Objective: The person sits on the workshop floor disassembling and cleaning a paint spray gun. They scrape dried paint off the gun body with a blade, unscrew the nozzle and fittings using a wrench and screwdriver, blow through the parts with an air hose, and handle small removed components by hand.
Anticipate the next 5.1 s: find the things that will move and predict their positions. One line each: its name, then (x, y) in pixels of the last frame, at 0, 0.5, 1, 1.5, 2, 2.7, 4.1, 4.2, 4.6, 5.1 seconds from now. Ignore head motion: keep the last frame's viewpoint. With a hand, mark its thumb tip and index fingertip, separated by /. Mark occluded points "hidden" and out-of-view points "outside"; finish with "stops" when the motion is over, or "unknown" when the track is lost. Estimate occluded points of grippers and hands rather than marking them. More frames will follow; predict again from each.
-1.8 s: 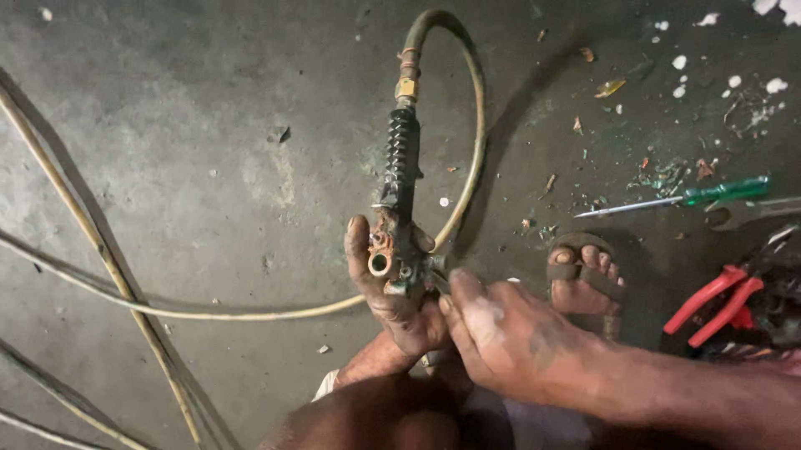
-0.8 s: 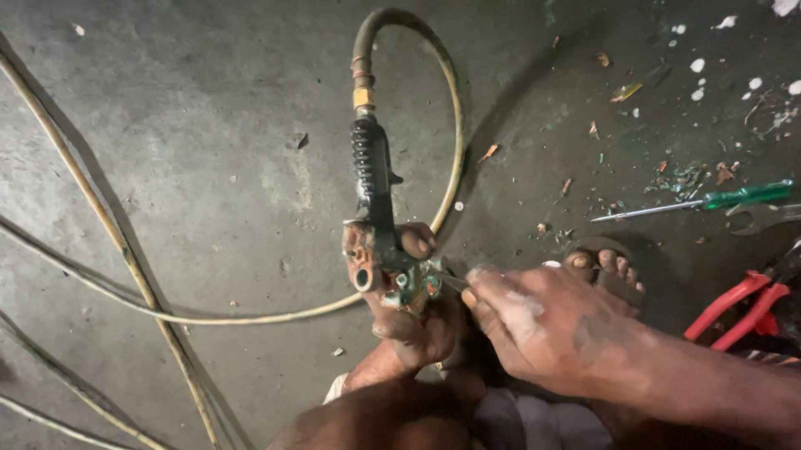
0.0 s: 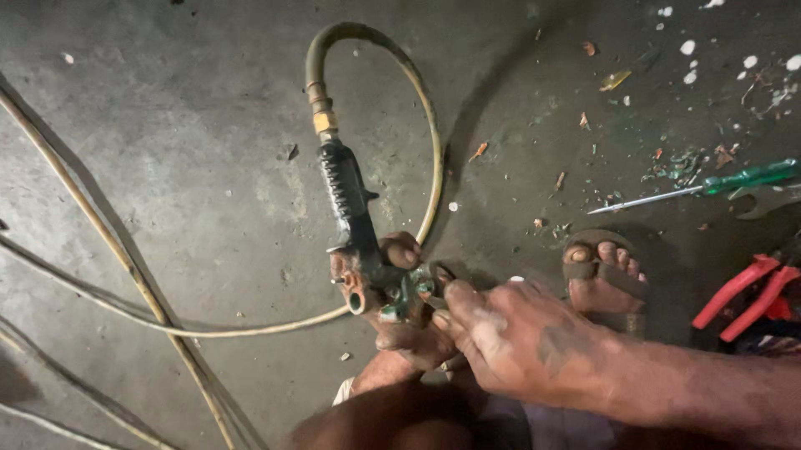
paint spray gun with attached hose: (369, 254) (368, 251) (379, 252) (441, 220) (460, 212) (517, 202) (608, 179) (624, 190) (521, 176) (517, 171)
flat steel scraping blade: (437, 301) (468, 287) (442, 305) (513, 276) (571, 268) (637, 320) (742, 442) outside outside outside
left hand: (399, 331)/(367, 252) (363, 367)/(364, 247) (392, 353)/(409, 249) (407, 309)/(421, 190) (520, 408)/(424, 194) (465, 276)/(541, 184) (567, 282)/(595, 173) (575, 290)/(600, 183) (470, 273)/(535, 162) (459, 275)/(531, 163)
right hand: (456, 331)/(457, 297) (473, 308)/(487, 300) (446, 331)/(463, 321) (510, 292)/(534, 307) (587, 253)/(577, 264) (621, 364)/(611, 340) outside outside outside outside

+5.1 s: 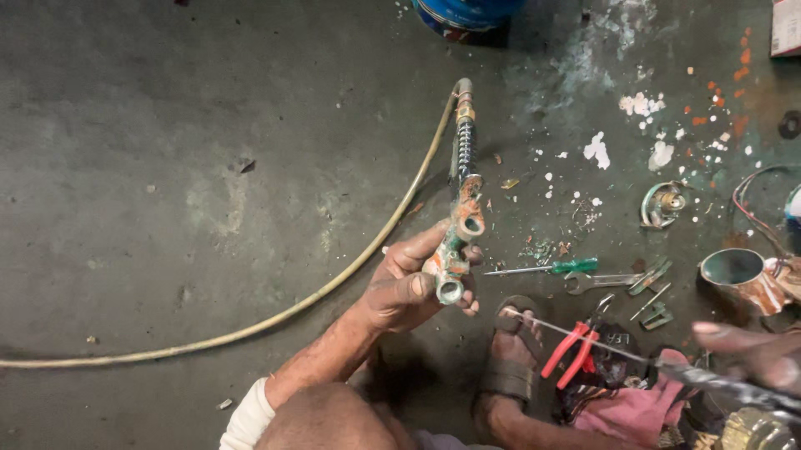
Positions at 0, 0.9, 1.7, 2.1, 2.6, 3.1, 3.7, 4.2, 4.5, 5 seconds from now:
paint spray gun with attached hose: (464, 219) (480, 221) (473, 234) (487, 238) (551, 245) (583, 241) (447, 232) (398, 271) (383, 223) (399, 221)
flat steel scraping blade: (651, 364) (542, 365) (666, 313) (576, 293) (594, 293) (603, 276) (602, 246) stops
left hand: (418, 283)/(467, 219) (441, 286)/(480, 226) (422, 293)/(476, 238) (471, 343)/(432, 187) (518, 317)/(570, 281) (562, 298)/(596, 258) (482, 208)/(440, 212) (405, 291)/(418, 260) (410, 225)/(400, 208) (427, 219)/(410, 180)
right hand: (726, 354)/(698, 322) (530, 425)/(597, 394) (752, 316)/(731, 298) (617, 242)/(607, 249) (631, 236)/(619, 244) (622, 225)/(646, 203) (489, 262)/(483, 205) (622, 371)/(643, 358) (642, 310)/(662, 284) (606, 283)/(601, 243)

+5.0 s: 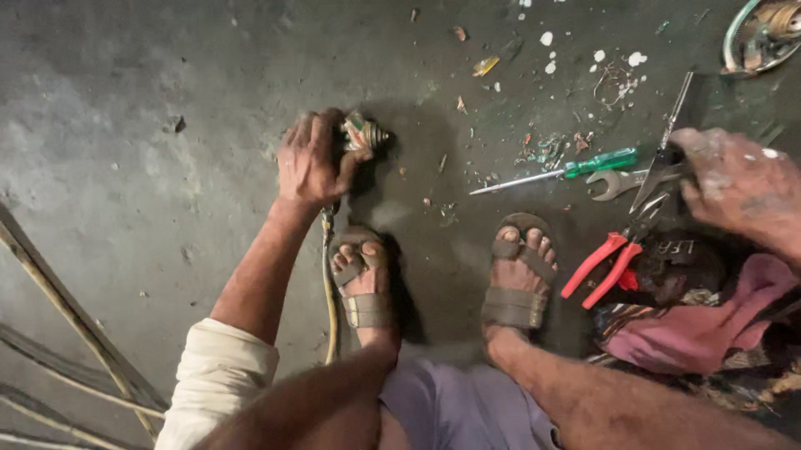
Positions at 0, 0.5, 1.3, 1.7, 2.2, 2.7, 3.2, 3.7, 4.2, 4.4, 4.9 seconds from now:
paint spray gun with attached hose: (348, 150) (310, 149) (268, 171) (270, 163) (292, 145) (314, 154) (302, 144) (272, 139) (289, 183) (324, 182) (335, 196)
double open-ended steel wrench: (657, 175) (735, 206) (392, 164) (368, 170) (368, 176) (389, 202) (363, 178) (419, 75) (413, 62) (413, 62) (432, 70)
small metal spray nozzle: (384, 136) (335, 123) (280, 137) (284, 135) (308, 124) (330, 133) (322, 121) (292, 117) (316, 155) (346, 157) (363, 179)
left hand: (383, 139)/(349, 92) (324, 130)/(289, 128) (306, 129)/(237, 74) (302, 129)/(236, 73) (314, 134)/(274, 93) (330, 154)/(316, 106) (320, 136)/(311, 89) (302, 123)/(278, 63) (312, 174)/(264, 95) (336, 179)/(306, 99) (355, 199)/(340, 141)
right hand: (664, 175)/(655, 117) (696, 238)/(684, 180) (409, 191)/(391, 145) (385, 196)/(381, 153) (391, 235)/(384, 172) (390, 254)/(403, 213) (346, 188)/(369, 169) (408, 96)/(419, 45) (308, 161)/(320, 146) (347, 167)/(352, 147) (459, 96)/(443, 36)

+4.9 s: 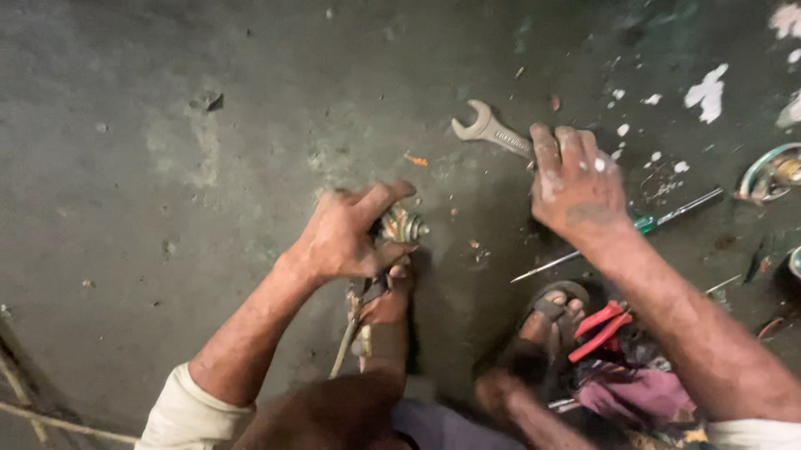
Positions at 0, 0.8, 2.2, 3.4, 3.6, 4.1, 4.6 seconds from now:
paint spray gun with attached hose: (388, 240) (401, 231) (416, 263) (420, 253) (395, 265) (414, 276) (403, 248)
double open-ended steel wrench: (523, 146) (463, 298) (538, 249) (483, 343) (464, 323) (603, 196) (472, 335)
small metal spray nozzle: (422, 230) (438, 220) (460, 271) (447, 239) (441, 275) (448, 289) (441, 238)
left hand: (406, 246)/(408, 186) (411, 233)/(408, 172) (427, 281)/(439, 233) (426, 253)/(429, 200) (423, 278)/(431, 222) (429, 300)/(443, 260) (430, 263)/(409, 197)
right hand: (524, 167)/(532, 112) (456, 311)/(445, 289) (570, 245)/(565, 226) (483, 380)/(478, 379) (451, 328)/(450, 314) (623, 115)/(644, 101) (467, 346)/(465, 373)

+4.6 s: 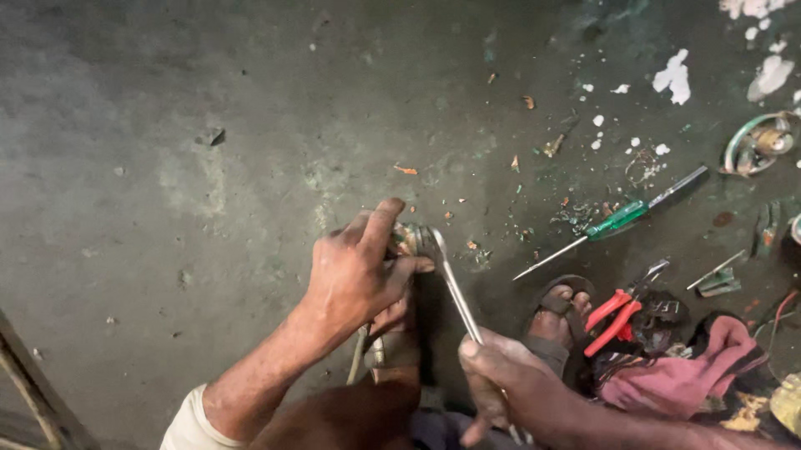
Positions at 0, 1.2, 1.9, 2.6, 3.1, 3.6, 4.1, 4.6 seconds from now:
paint spray gun with attached hose: (398, 252) (401, 306) (389, 273) (389, 270) (393, 267) (393, 267) (393, 277) (399, 280)
double open-ended steel wrench: (473, 331) (487, 221) (518, 133) (478, 141) stops
small metal spray nozzle: (433, 240) (451, 315) (435, 273) (431, 274) (443, 268) (439, 274) (434, 286) (439, 290)
left hand: (425, 265)/(398, 204) (423, 342)/(459, 276) (410, 301)/(416, 223) (412, 295)/(415, 231) (420, 287)/(416, 229) (416, 294)/(417, 235) (411, 299)/(421, 252) (421, 308)/(427, 258)
right hand: (470, 344)/(472, 371) (470, 156)/(476, 114) (492, 136)/(540, 122) (438, 282)/(440, 262) (444, 268)/(440, 255) (437, 312)/(426, 279) (446, 311)/(431, 300) (437, 298)/(438, 281)

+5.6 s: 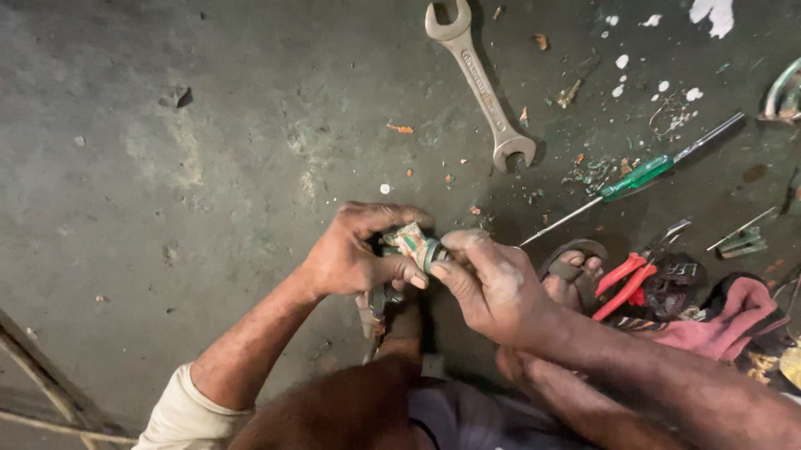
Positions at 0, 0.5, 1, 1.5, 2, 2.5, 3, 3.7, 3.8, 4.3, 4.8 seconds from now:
paint spray gun with attached hose: (397, 250) (394, 250) (392, 249) (392, 251) (392, 249) (386, 266) (372, 258) (381, 251) (388, 249) (428, 253) (441, 222)
small metal spray nozzle: (444, 257) (442, 259) (437, 259) (439, 261) (442, 259) (448, 262) (444, 260) (456, 250) (472, 258) (645, 300) (610, 287)
left hand: (414, 273)/(426, 224) (413, 277)/(424, 230) (413, 284)/(422, 225) (411, 280)/(421, 226) (413, 278)/(421, 225) (388, 295)/(413, 236) (361, 262)/(419, 228) (383, 269)/(410, 217) (391, 271)/(413, 219) (493, 244)/(484, 180) (590, 315)/(599, 269)
right hand: (441, 270)/(444, 247) (441, 274)/(439, 246) (434, 275)/(431, 257) (450, 278)/(448, 264) (443, 274)/(451, 228) (427, 292)/(421, 255) (418, 288)/(415, 254) (457, 277)/(444, 236) (480, 280)/(465, 246) (662, 319)/(644, 276) (600, 295)/(642, 276)

